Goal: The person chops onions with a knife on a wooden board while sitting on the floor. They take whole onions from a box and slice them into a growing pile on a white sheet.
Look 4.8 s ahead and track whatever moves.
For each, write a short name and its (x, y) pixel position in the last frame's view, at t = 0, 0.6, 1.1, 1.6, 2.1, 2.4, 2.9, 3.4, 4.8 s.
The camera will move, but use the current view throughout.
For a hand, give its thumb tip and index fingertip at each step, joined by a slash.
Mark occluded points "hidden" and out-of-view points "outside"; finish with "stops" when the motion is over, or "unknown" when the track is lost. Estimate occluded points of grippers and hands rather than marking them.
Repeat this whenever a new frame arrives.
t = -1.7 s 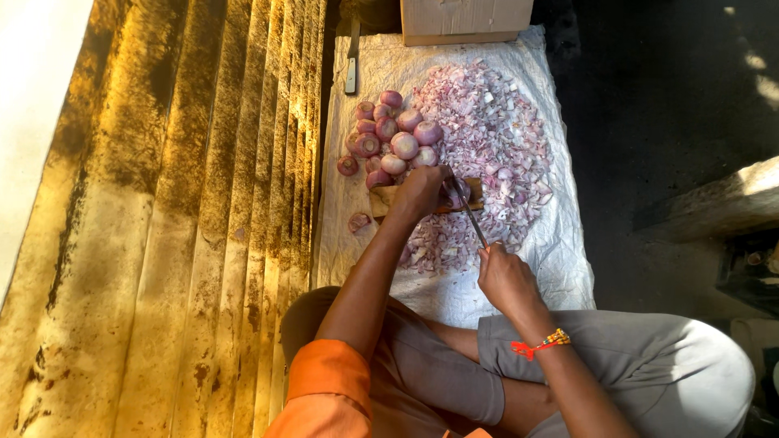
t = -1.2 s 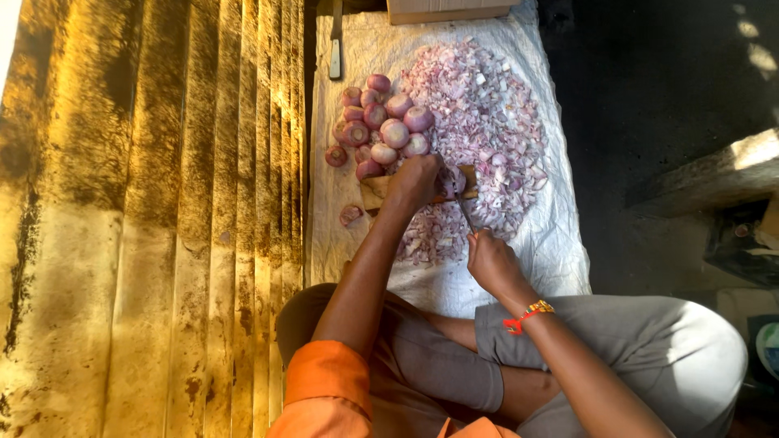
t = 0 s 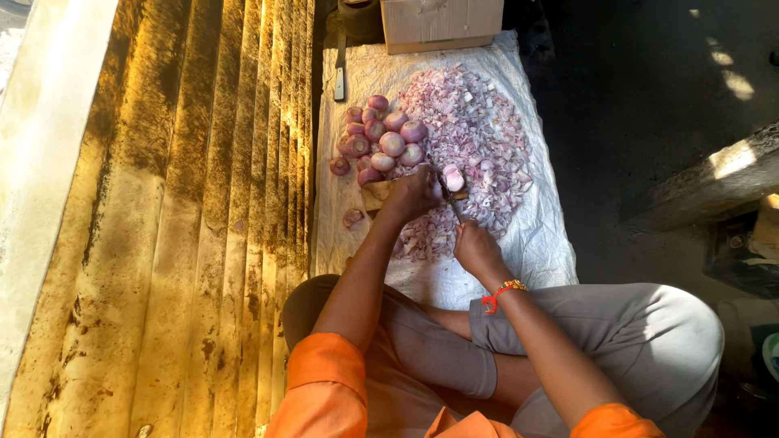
orange-handled knife: (454, 204) (466, 201) (471, 192) (466, 196) (459, 206) (460, 206) stops
peeled red onion half: (454, 179) (473, 173) stops
left hand: (441, 196)/(432, 175) (438, 195)/(437, 160) (441, 189)/(439, 178) (437, 190)/(436, 172) (439, 197)/(439, 174) (438, 195)/(437, 179) (436, 183)/(438, 180) stops
right hand: (458, 229)/(467, 235) (473, 238)/(481, 241) (480, 234)/(488, 238) (476, 241)/(483, 243) (470, 244)/(476, 246) (474, 242)/(484, 248) (473, 239)/(486, 247) (471, 239)/(481, 246) (477, 246)/(491, 255)

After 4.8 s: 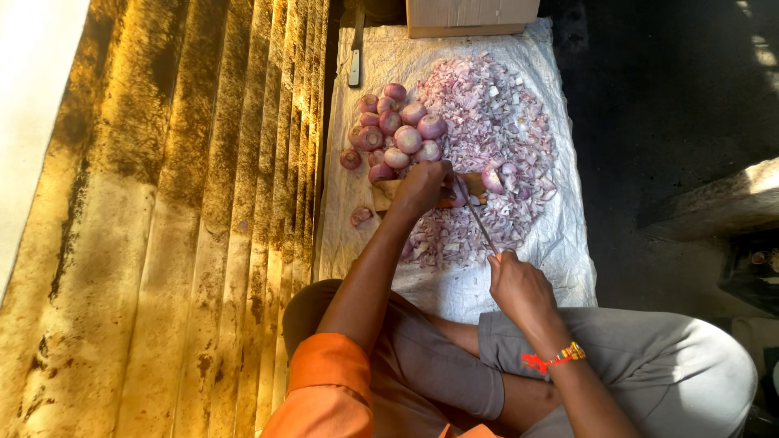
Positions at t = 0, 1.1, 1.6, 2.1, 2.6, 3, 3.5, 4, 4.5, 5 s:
orange-handled knife: (477, 220) (471, 219) (470, 215) (469, 216) (466, 216) (485, 192) (488, 196) (475, 210) (474, 216) (473, 227)
right hand: (491, 260)/(505, 269) (478, 245)/(490, 254) (486, 256)/(501, 266) (482, 255)/(497, 265) (474, 248)/(485, 255) (493, 242)/(502, 249) (497, 244)/(506, 250) (488, 255)/(498, 260) stops

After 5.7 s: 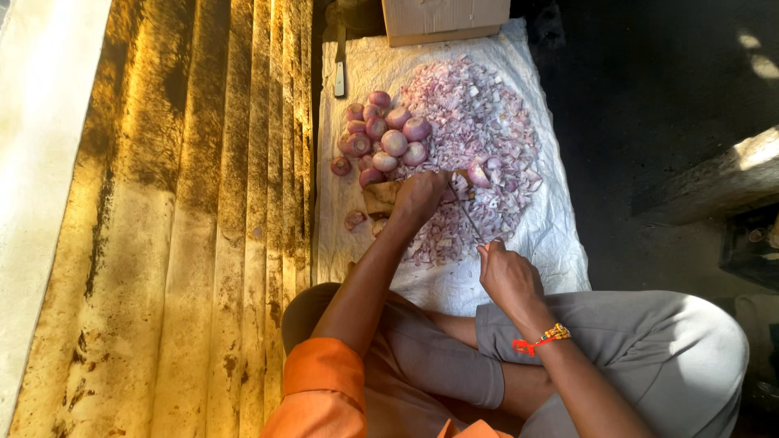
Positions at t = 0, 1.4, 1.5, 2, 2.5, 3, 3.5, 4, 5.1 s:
orange-handled knife: (466, 215) (464, 220) (461, 215) (459, 210) (458, 207) (457, 211) (458, 214) (460, 218) (461, 196)
left hand: (439, 189)/(440, 183) (436, 192)/(435, 186) (434, 191)/(434, 186) (435, 190)/(434, 186) (438, 190)/(431, 187) (435, 192)/(430, 190) (435, 189)/(430, 192) (435, 195)/(427, 195) (454, 199)/(445, 182)
right hand: (481, 250)/(495, 260) (476, 247)/(490, 253) (474, 242)/(488, 249) (473, 238)/(486, 245) (473, 240)/(486, 249) (474, 248)/(488, 254) (474, 250)/(490, 257) (474, 250)/(489, 254) (480, 238)/(492, 244)

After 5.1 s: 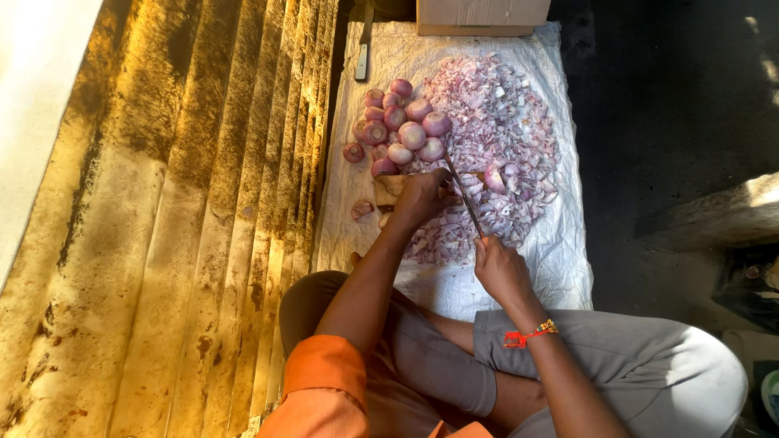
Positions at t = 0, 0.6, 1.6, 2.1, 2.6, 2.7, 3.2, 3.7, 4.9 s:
orange-handled knife: (465, 198) (467, 196) (489, 184) (481, 198) (469, 206) (467, 208) (469, 212) (467, 209) (477, 204)
left hand: (457, 200)/(450, 181) (459, 198)/(449, 173) (456, 191)/(447, 171) (456, 193)/(452, 175) (452, 191)/(449, 180) (446, 189)/(451, 180) (448, 187)/(451, 184) (448, 188)/(449, 188) (448, 180)/(450, 164)
right hand: (478, 243)/(489, 251) (478, 238)/(485, 252) (490, 229)/(495, 238) (488, 244)/(496, 246) (480, 249)/(490, 248) (478, 251)/(489, 249) (479, 250)/(491, 260) (480, 252)/(491, 260) (487, 250)/(498, 255)

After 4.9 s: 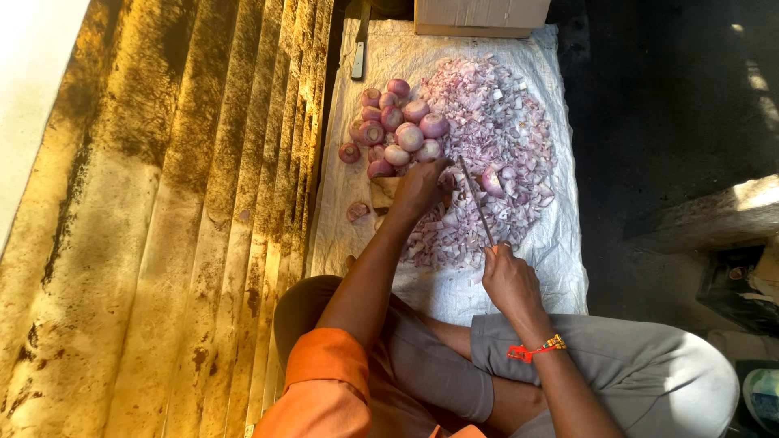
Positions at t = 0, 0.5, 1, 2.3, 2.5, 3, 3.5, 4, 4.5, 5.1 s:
orange-handled knife: (477, 204) (470, 205) (467, 209) (466, 218) (467, 219) (470, 203) (468, 202) (464, 200) (465, 198) (458, 222)
peeled red onion half: (447, 180) (447, 180) (447, 184) (446, 188) (447, 189) (437, 180) (430, 193) (436, 192) (436, 184) (431, 186)
left hand: (448, 180)/(451, 164) (453, 186)/(446, 181) (446, 187)/(446, 185) (443, 173)/(442, 189) (444, 175)/(440, 187) (440, 181)/(441, 172) (435, 210)/(422, 192) (443, 204)/(427, 194) (432, 180)/(429, 184) (425, 180)/(422, 180)
right hand: (486, 251)/(497, 256) (484, 252)/(495, 258) (480, 252)/(490, 260) (479, 254)/(489, 262) (479, 256)/(490, 266) (481, 249)/(489, 256) (483, 250)/(492, 257) (479, 250)/(490, 257) (482, 250)/(493, 257) (468, 257)/(479, 266)

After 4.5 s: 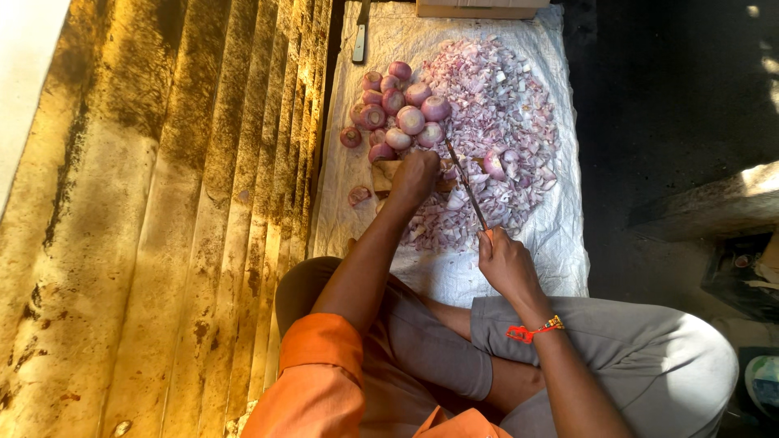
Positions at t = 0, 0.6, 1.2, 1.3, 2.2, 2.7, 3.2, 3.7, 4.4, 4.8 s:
orange-handled knife: (466, 184) (458, 207) (450, 215) (450, 214) (492, 179) (484, 179) (457, 192) (451, 201) (454, 208) (455, 214)
left hand: (433, 166)/(431, 170) (427, 165)/(423, 166) (426, 170)/(422, 169) (425, 172)/(422, 170) (462, 202)/(458, 200) (437, 167)/(433, 166) (430, 171)/(428, 166) (426, 168)/(430, 167) (433, 172)/(428, 172) (435, 182)/(426, 174)
right hand: (481, 235)/(493, 243) (468, 242)/(478, 251) (454, 245)/(465, 253) (454, 246)/(466, 253) (493, 228)/(500, 234) (488, 228)/(497, 234) (469, 241)/(479, 246) (462, 241)/(473, 246) (459, 234)/(469, 244) (463, 245)/(475, 254)

